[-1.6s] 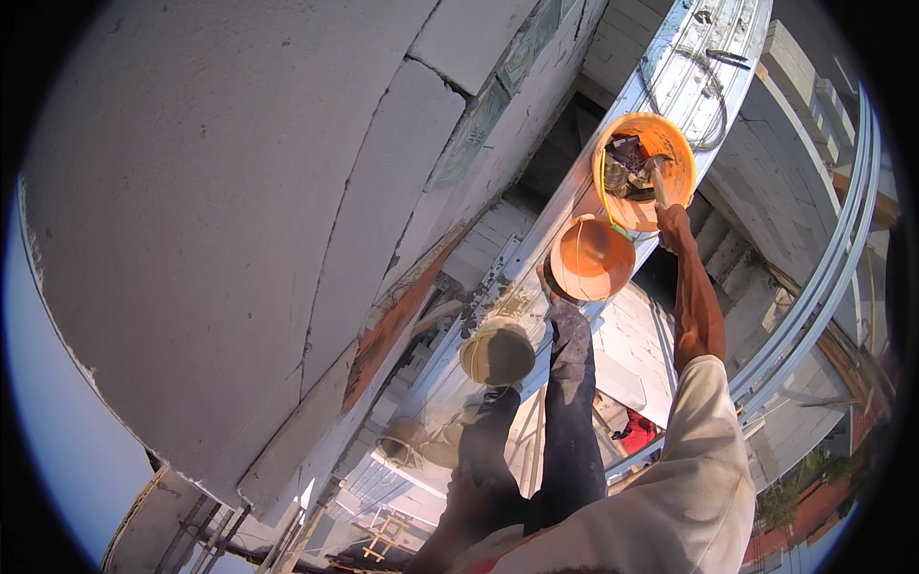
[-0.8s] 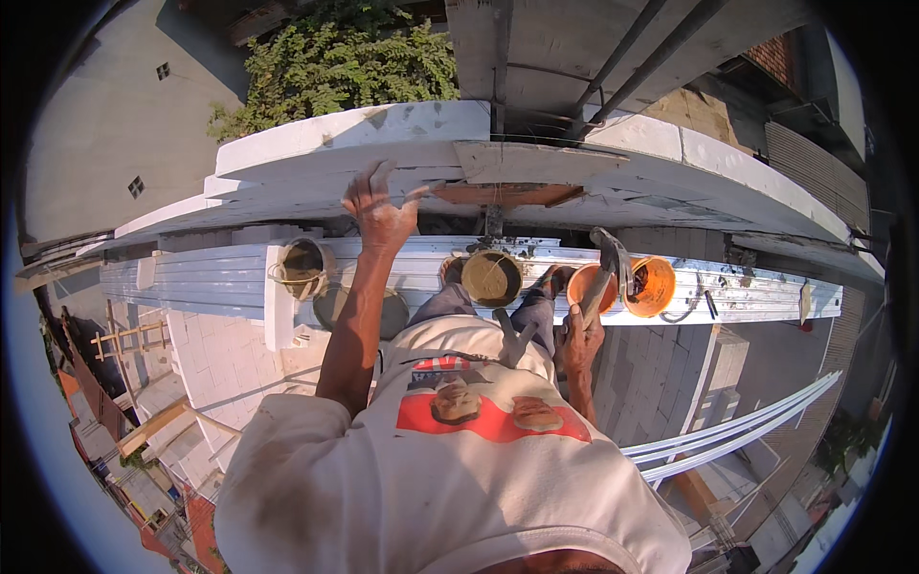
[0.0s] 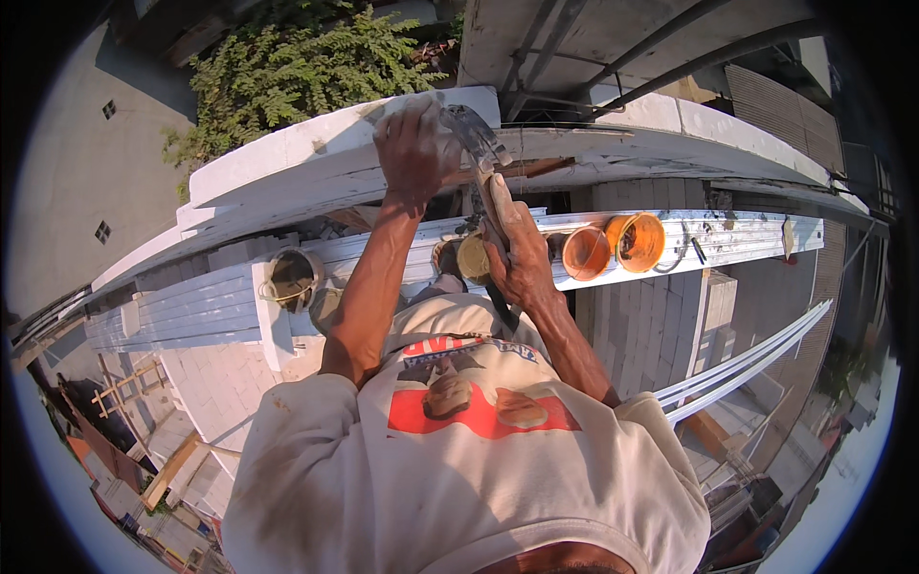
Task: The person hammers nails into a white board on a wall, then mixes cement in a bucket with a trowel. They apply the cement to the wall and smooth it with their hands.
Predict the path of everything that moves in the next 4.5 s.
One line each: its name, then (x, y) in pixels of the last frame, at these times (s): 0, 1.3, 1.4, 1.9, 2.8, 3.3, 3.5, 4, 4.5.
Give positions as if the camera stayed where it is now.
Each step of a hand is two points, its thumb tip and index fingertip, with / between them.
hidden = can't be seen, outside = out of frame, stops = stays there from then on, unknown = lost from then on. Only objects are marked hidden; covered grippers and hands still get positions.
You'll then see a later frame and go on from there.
claw hammer with wooden handle: (484, 172) (491, 141) (487, 144) (486, 143) (491, 143) (535, 262) (553, 285) (571, 315) (579, 316)
right hand: (488, 242)/(497, 184) (495, 214)/(500, 148) (494, 212)/(499, 148) (495, 212)/(501, 149) (499, 211)/(504, 146) (535, 303)/(537, 271) (554, 323)/(556, 307) (559, 341)/(558, 340) (565, 334)/(562, 338)

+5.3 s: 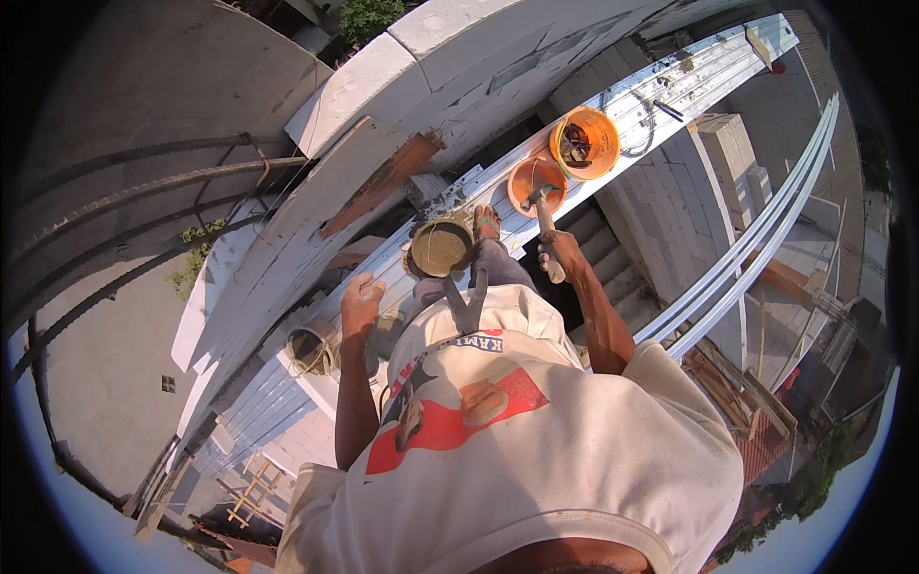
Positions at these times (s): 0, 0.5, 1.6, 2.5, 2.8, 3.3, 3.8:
claw hammer with wooden handle: (546, 222) (570, 195) (573, 164) stops
thin string line: hidden hidden (290, 192) (284, 203) (304, 203) (300, 228) (307, 179)
left hand: (383, 288)/(369, 275) (440, 344)/(407, 322) (366, 305)/(363, 294) (241, 254)/(243, 249) (295, 246)/(297, 246) (268, 244)/(290, 227) (261, 229)/(276, 220)
right hand: (543, 236)/(540, 240) (562, 211)/(560, 210) (432, 197)/(425, 190) (289, 204)/(288, 214) (276, 197)/(278, 207) (287, 268)/(285, 247) (323, 145)/(319, 144)

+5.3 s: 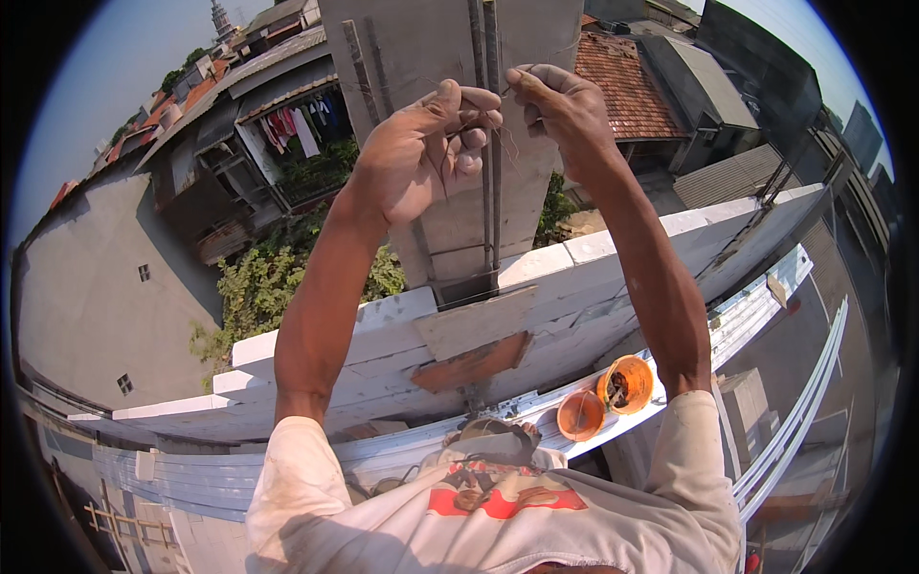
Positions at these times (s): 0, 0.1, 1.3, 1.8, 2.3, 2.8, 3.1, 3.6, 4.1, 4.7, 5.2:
thin string line: (504, 93) (499, 93) (460, 69) (480, 56) hidden hidden hidden hidden hidden hidden hidden
left hand: (440, 83)/(487, 104) (440, 83)/(484, 104) (358, 105)/(408, 72) (385, 3)/outside unknown
right hand: (510, 74)/(508, 84) (506, 79)/(508, 90) (510, 68)/(526, 75) (508, 73)/(521, 80) (505, 62)/(483, 95) (565, 415)/(565, 415) (599, 467)/(598, 465) (558, 441)/(552, 431) (486, 486)/(488, 482) (457, 389)/(466, 378) (434, 336)/(432, 319)

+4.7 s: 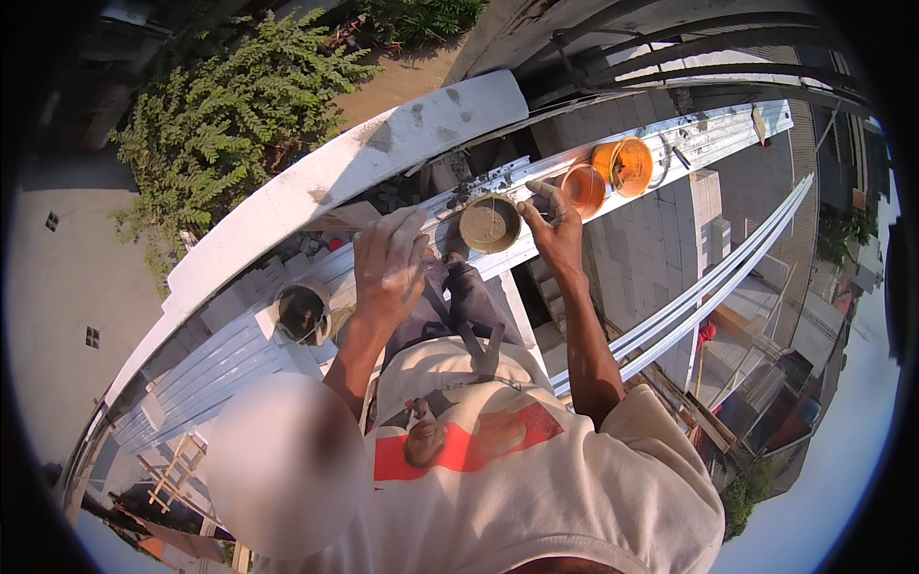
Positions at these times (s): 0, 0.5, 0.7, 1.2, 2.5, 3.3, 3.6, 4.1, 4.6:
small white block fragment: hidden hidden hidden hidden hidden hidden hidden (423, 265) (445, 230)
left hand: (422, 241)/(421, 214) (437, 147)/(435, 96) (433, 144)/(431, 99) (426, 143)/(428, 99) (426, 310)/(421, 293) (433, 225)/(423, 212) (422, 243)/(413, 243) (434, 267)/(430, 268) (453, 238)/(441, 221)
right hand: (522, 207)/(529, 188) (509, 144)/(515, 121) (507, 143)/(513, 119) (502, 225)/(504, 200) (476, 317)/(478, 302) (458, 328)/(464, 317) (457, 317)/(462, 312) (455, 307)/(462, 299) (494, 239)/(500, 220)

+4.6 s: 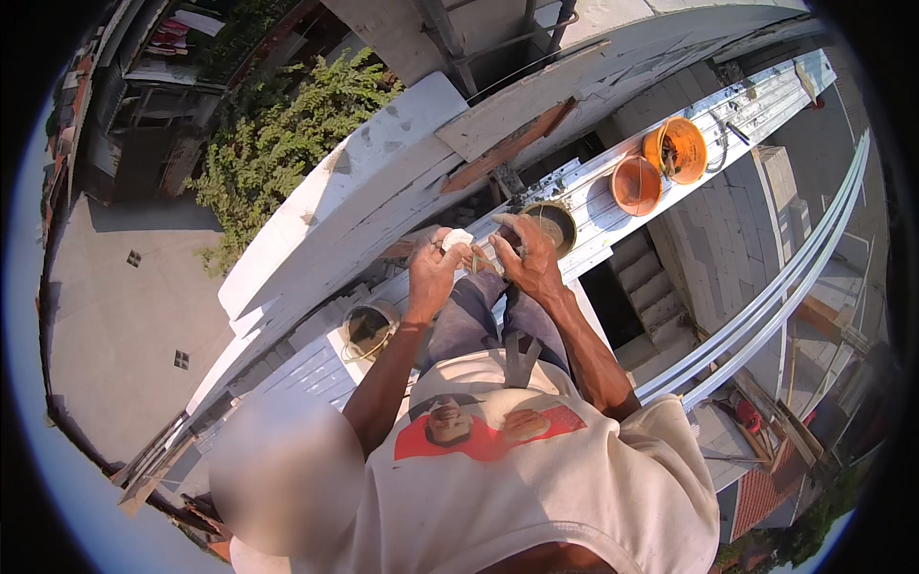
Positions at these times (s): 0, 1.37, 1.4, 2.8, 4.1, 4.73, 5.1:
small white block fragment: (457, 240) (435, 164) (435, 165) (441, 158) stops
left hand: (463, 246)/(454, 232) (436, 173)/(424, 157) (436, 174)/(425, 157) (446, 168)/(422, 160) (433, 170)/(417, 153) stops
right hand: (496, 241)/(500, 220) (450, 140)/(450, 122) (449, 139)/(449, 123) (463, 154)/(454, 126) (462, 154)/(456, 134) stops

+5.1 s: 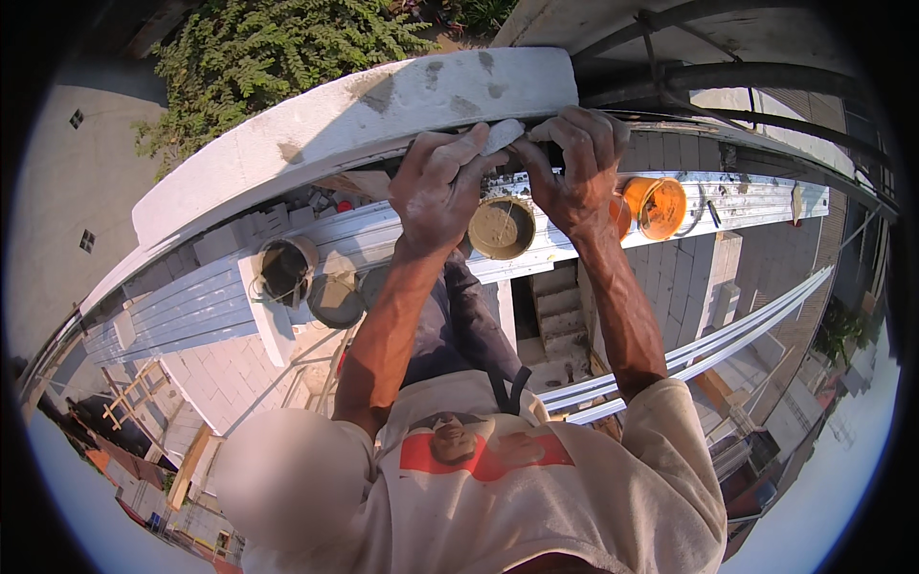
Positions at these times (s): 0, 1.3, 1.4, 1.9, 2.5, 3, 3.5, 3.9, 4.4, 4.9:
small white block fragment: (503, 136) (524, 150) (524, 150) (524, 150) (524, 150) (524, 150) (518, 226) (518, 225) (565, 258) (454, 160)
left hand: (485, 150)/(488, 127) (446, 238)/(429, 215) (429, 266)/(418, 247) (413, 298)/(401, 290) (410, 270)/(400, 249) (400, 289)/(389, 267) (408, 300)/(390, 266) (408, 304)/(390, 273) (517, 265)/(511, 252) (468, 188)/(454, 163)
right hand: (518, 144)/(539, 130) (532, 364)/(535, 352) (526, 381)/(528, 373) (523, 367)/(522, 360) (503, 332)/(495, 341) (500, 334)/(509, 332) (491, 236)/(491, 238) (489, 238)/(493, 240) (542, 280)/(554, 270) (571, 194)/(588, 173)

